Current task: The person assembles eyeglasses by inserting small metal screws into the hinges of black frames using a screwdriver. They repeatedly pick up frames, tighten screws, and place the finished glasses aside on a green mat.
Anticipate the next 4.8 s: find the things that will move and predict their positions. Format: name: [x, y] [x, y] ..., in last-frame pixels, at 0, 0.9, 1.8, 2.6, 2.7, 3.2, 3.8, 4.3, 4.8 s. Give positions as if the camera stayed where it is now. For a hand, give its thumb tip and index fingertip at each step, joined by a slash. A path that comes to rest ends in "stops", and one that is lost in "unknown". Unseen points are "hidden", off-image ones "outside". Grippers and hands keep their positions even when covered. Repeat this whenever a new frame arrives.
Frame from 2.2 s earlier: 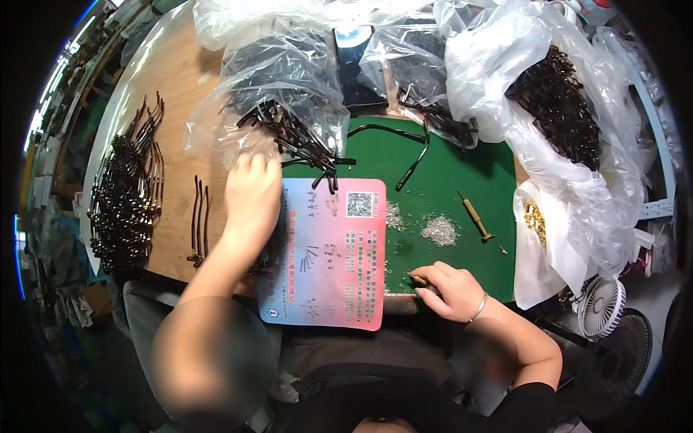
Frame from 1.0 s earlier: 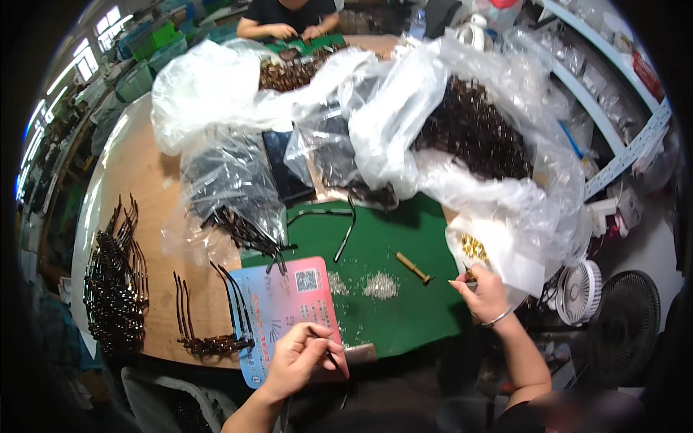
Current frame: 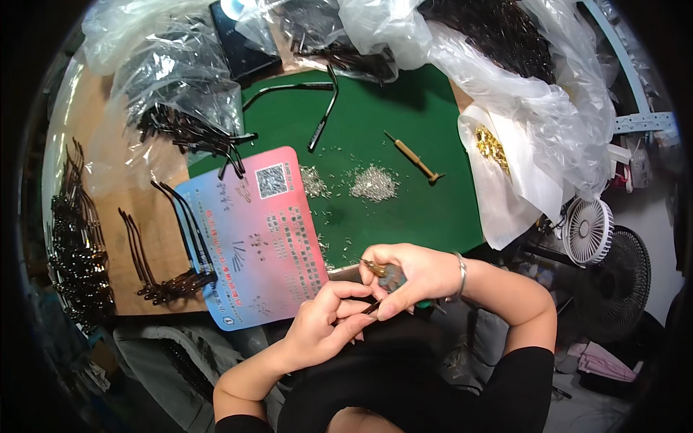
electric screwdriver with brass tip: [388, 276] [406, 227] [356, 277] [354, 275] [352, 275] [362, 271] [391, 249] [427, 232] [450, 181]
dark eyeglass temple arm: [363, 307] [327, 271] [322, 272] [326, 268] [326, 268] [326, 267] [302, 208] [242, 187] [245, 302]
dark eyeglass temple arm: [329, 109] [329, 109] [329, 109] [329, 109] [329, 109] [329, 109] [329, 109] [277, 134] [287, 287]
left hand: [364, 317]/[363, 291] [332, 269]/[332, 253] [327, 272]/[323, 256] [327, 266]/[326, 250] [327, 266]/[326, 249] [327, 266]/[327, 250] [327, 190]/[316, 178] [285, 177]/[285, 163] [291, 286]/[280, 274]
right hand: [374, 316]/[369, 291] [393, 239]/[380, 212] [359, 288]/[342, 267] [348, 273]/[336, 266] [347, 273]/[336, 265] [355, 278]/[344, 258] [378, 258]/[371, 234] [417, 236]/[414, 223] [441, 190]/[450, 183]

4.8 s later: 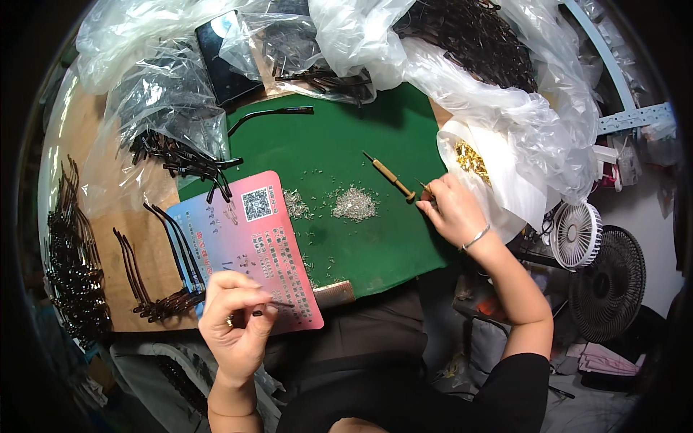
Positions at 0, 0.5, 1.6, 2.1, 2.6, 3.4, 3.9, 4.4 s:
electric screwdriver with brass tip: [430, 196] [435, 196] [368, 260] [388, 255] [386, 248] [332, 288] stops
dark eyeglass temple arm: [234, 320] [310, 375] [325, 353] [300, 301] [303, 301] [306, 301] stops
dark eyeglass temple arm: [271, 306] [316, 300] [344, 302] [309, 282] [313, 281] [307, 276] stops
left hand: [275, 305]/[266, 294] [319, 305]/[322, 277] [347, 304]/[355, 288] [309, 294]/[312, 272] [310, 292]/[313, 270] [308, 287]/[307, 264] [308, 284]/[307, 260] [308, 281]/[309, 261]
right hand: [421, 206]/[430, 198] [425, 204]/[430, 200] [345, 282]/[348, 274] [381, 271]/[377, 241] [376, 261]/[362, 239] [343, 299]/[327, 281] [330, 290]/[320, 280] [334, 294]/[323, 279]

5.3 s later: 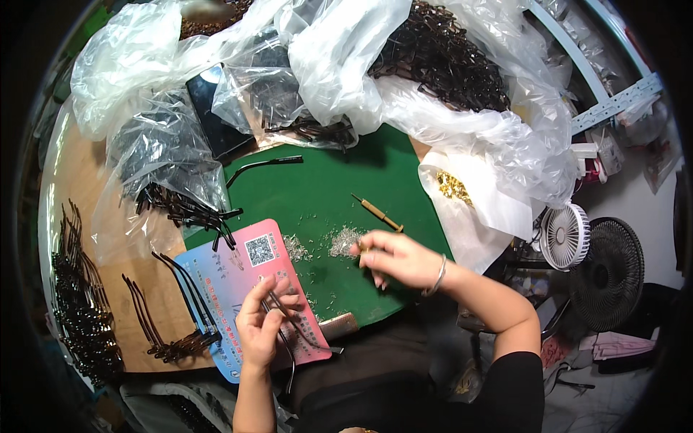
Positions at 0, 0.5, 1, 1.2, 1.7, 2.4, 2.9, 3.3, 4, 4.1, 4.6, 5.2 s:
electric screwdriver with brass tip: [366, 253] [424, 91] [414, 168] [423, 164] [445, 166] [352, 333] [352, 335] [353, 323] [351, 277] [349, 283] [347, 284] [337, 304]
dark eyeglass temple arm: [286, 346] [253, 365] [275, 341] [233, 289] [252, 303] [232, 308] [249, 315] [267, 325] [281, 321] [281, 323] [287, 324] [273, 322]
dark eyeglass temple arm: [300, 330] [260, 324] [256, 294] [271, 329] [268, 305] [256, 290] [273, 288] [294, 314] [291, 320] [289, 321] [295, 319] [285, 322]
dark eyeglass front frame: hidden hidden [408, 149] [410, 161] [409, 169] [302, 325] [309, 324] [313, 342] [308, 351] [308, 350] [313, 348] [311, 355]
left hand: [269, 310]/[267, 281] [261, 315]/[258, 310] [267, 289]/[271, 291] [261, 293]/[261, 288] [274, 301]/[272, 298] [280, 305]/[277, 300] [288, 306]/[285, 302] [290, 310]/[287, 304] [293, 315]/[291, 307] [293, 316]/[290, 308] [291, 313]/[293, 306] [289, 311]/[292, 304]
right hand: [362, 256]/[353, 253] [428, 101]/[428, 101] [410, 179]/[416, 172] [419, 167]/[423, 159] [439, 173]/[440, 170] [348, 338]/[346, 326] [349, 338]/[346, 326] [340, 339]/[334, 312] [345, 297]/[324, 276] [345, 297]/[322, 278] [344, 297]/[316, 279] [331, 324]/[306, 312]

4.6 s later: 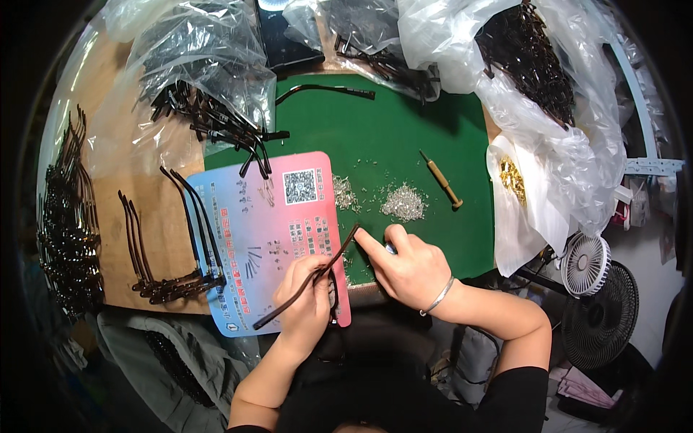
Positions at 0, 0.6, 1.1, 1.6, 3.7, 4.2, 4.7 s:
electric screwdriver with brass tip: [390, 248] [372, 267] [362, 265] [361, 263] [391, 253] [391, 248] [382, 252]
dark eyeglass temple arm: [311, 278] [296, 273] [298, 273] [296, 261] [292, 366] [307, 341] [321, 354]
dark eyeglass temple arm: [321, 275] [309, 277] [310, 276] [312, 272] [250, 187] [245, 186] [234, 208]
dark eyeglass front frame: [335, 312] [325, 321] [327, 320] [329, 321] [306, 255] [301, 249] [301, 244]
left hand: [318, 267]/[322, 259] [317, 264]/[322, 257] [317, 263]/[322, 256] [316, 265]/[320, 257] [327, 318]/[329, 313] [330, 306]/[327, 303] [328, 299]/[326, 295]
right hand: [380, 261]/[358, 234] [360, 289]/[336, 269] [363, 277]/[345, 264] [356, 269]/[344, 260] [380, 267]/[358, 244] [380, 262]/[362, 240] [376, 263]/[356, 241]

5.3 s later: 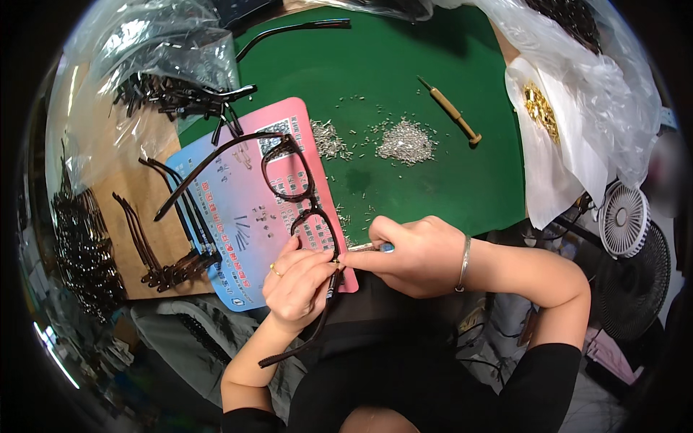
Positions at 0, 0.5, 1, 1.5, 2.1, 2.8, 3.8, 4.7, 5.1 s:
electric screwdriver with brass tip: [384, 247] [374, 239] [367, 239] [394, 225] [408, 219] [407, 218] [515, 121] [491, 132] [432, 235]
dark eyeglass temple arm: [316, 330] [311, 330] [314, 323] [231, 221] [151, 217] hidden [202, 202] stops
dark eyeglass temple arm: [212, 158] [215, 151] [234, 149] [214, 92] [135, 253] hidden [144, 233] stops
dark eyeglass front frame: [307, 204] [307, 201] [310, 201] [296, 198] [183, 300] [195, 281] stops
dark eyeglass temple arm: hidden hidden hidden hidden hidden hidden [303, 229] [344, 251] [385, 272]
left hand: [333, 262]/[332, 264] [333, 262]/[329, 265] [336, 262]/[329, 266] [342, 271]/[320, 257] [238, 282]/[226, 289] [183, 102]/[176, 109] [319, 241]/[308, 233] [345, 255]/[350, 233] [391, 275]/[397, 256]
right hand: [387, 269]/[351, 261] [380, 259]/[351, 249] [374, 263]/[352, 248] [399, 244]/[387, 215] [406, 232]/[394, 210] [398, 233]/[393, 212] [495, 133]/[523, 108] [498, 114]/[501, 107] [398, 255]/[406, 241]

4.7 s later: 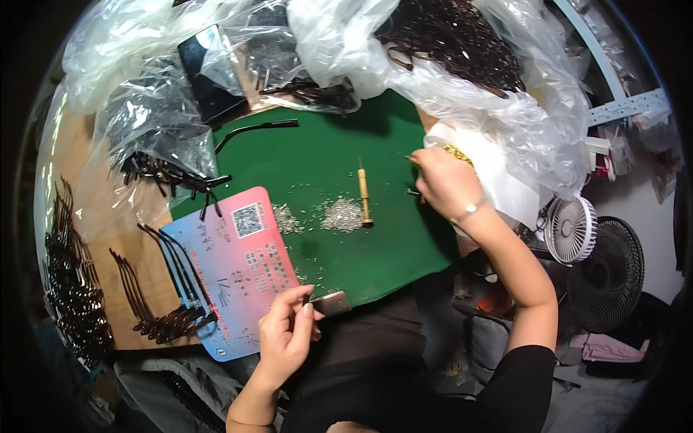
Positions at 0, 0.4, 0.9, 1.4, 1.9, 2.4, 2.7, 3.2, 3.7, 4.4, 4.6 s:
electric screwdriver with brass tip: [418, 194] [369, 282] [373, 290] [368, 301] [368, 275] [377, 244] [375, 246] [330, 298] [324, 300] [328, 291] [359, 285]
dark eyeglass temple arm: [305, 303] [339, 315] [344, 321] [350, 333] [311, 318] [301, 301] [297, 306] [298, 299] [303, 295] [300, 295] [279, 285]
left hand: [307, 306]/[309, 288] [343, 317]/[347, 302] [338, 324]/[342, 311] [332, 336]/[341, 321] [317, 320]/[318, 303] [308, 297]/[308, 282] [301, 307]/[301, 290] [301, 299]/[298, 284] [302, 296]/[298, 282] [300, 295]/[298, 281] [287, 286]/[285, 268]
right hand: [422, 178]/[424, 171] [344, 300]/[351, 289] [352, 319]/[343, 306] [355, 338]/[340, 305] [359, 289]/[355, 257] [367, 260]/[351, 234] [369, 261]/[348, 235] [342, 302]/[321, 287] [328, 308]/[313, 293] [329, 309]/[313, 293] [348, 303]/[326, 275]

